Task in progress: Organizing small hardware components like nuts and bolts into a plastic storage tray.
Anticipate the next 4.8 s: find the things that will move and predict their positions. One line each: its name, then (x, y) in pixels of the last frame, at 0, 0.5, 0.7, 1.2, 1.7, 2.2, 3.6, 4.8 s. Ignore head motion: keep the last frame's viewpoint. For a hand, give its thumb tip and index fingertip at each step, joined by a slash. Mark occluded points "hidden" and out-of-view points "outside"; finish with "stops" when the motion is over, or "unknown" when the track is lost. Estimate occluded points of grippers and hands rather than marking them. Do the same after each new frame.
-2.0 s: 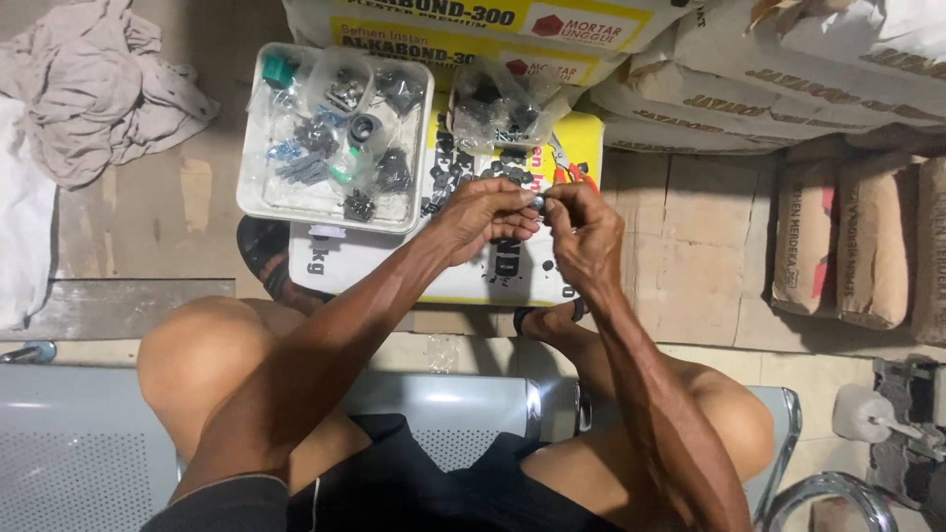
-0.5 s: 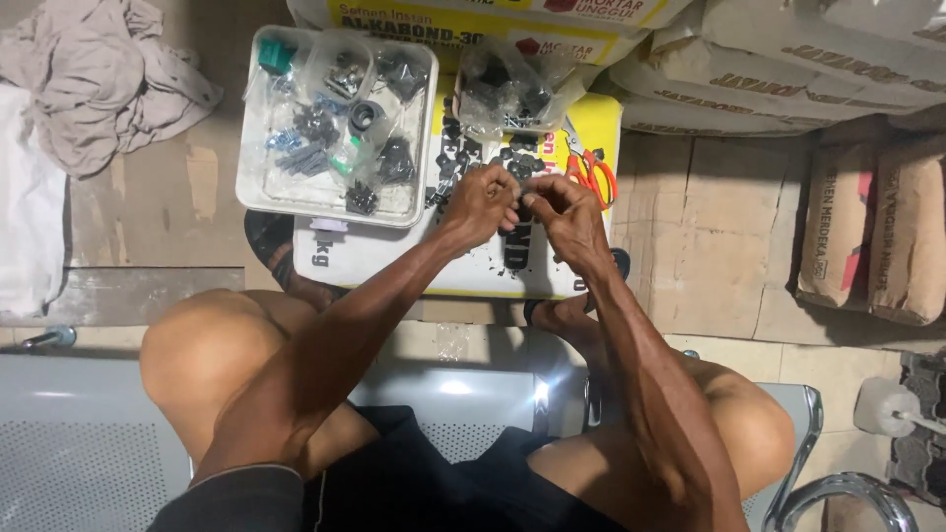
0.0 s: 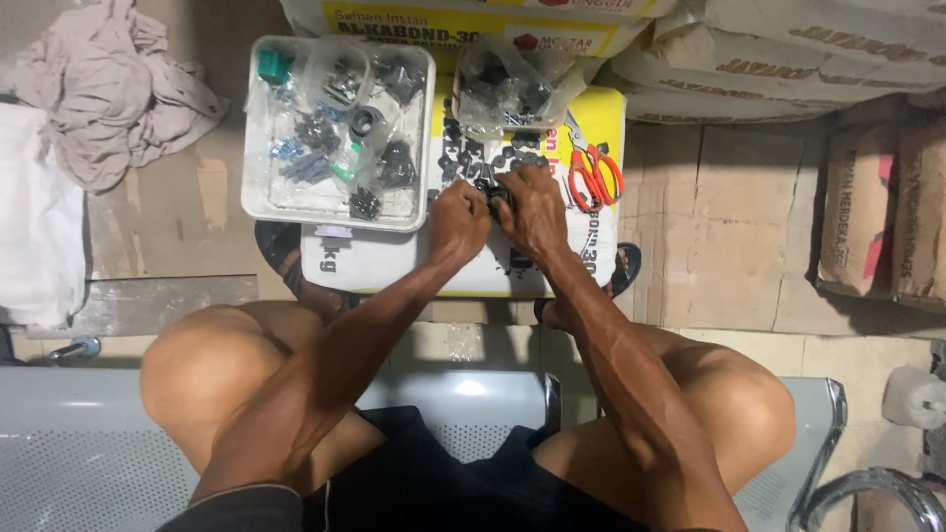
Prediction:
small silver and black hardware piece: (518, 197) (512, 193) (525, 192) (530, 186) (539, 217) hidden (537, 189) hidden
left hand: (474, 200)/(480, 207) (503, 196)/(506, 192) (518, 188)/(518, 187) (528, 177)/(527, 181) (525, 198)/(529, 198) (501, 215)/(502, 209) (528, 186)/(532, 180) (504, 200)/(501, 205)
right hand: (499, 201)/(499, 183) (516, 191)/(516, 182) (533, 186)/(532, 180) (528, 188)/(527, 177) (542, 230)/(547, 219) (546, 203)/(542, 201) (551, 184)/(542, 186) (559, 221)/(561, 217)

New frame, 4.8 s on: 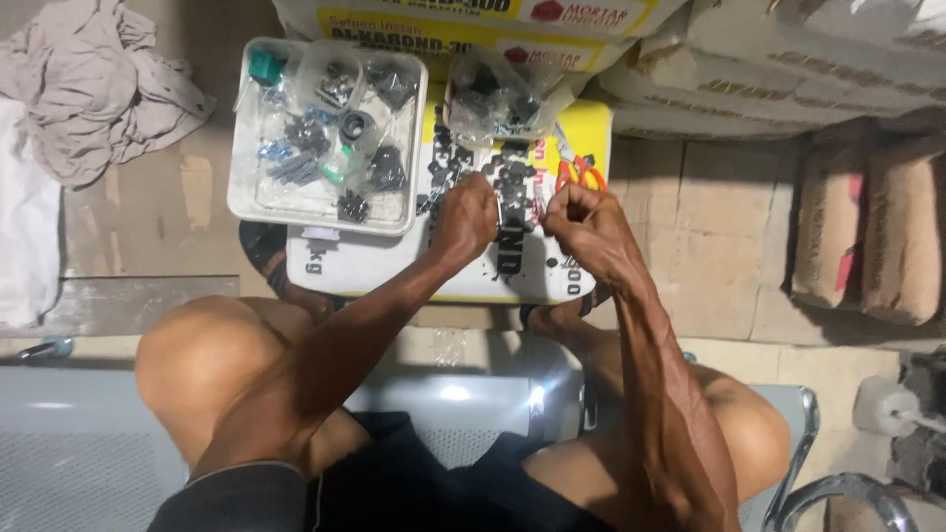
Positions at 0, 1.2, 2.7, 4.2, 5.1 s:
small silver and black hardware piece: hidden hidden (527, 186) (517, 209) (531, 203)
left hand: (491, 203)/(488, 207) (457, 233)/(454, 238) (519, 197)/(521, 195) (511, 213)/(512, 208) (523, 194)/(531, 191)
right hand: (545, 224)/(547, 221) (474, 188)/(474, 187) (539, 191)/(539, 187) (522, 217)/(519, 211) (530, 206)/(531, 199)

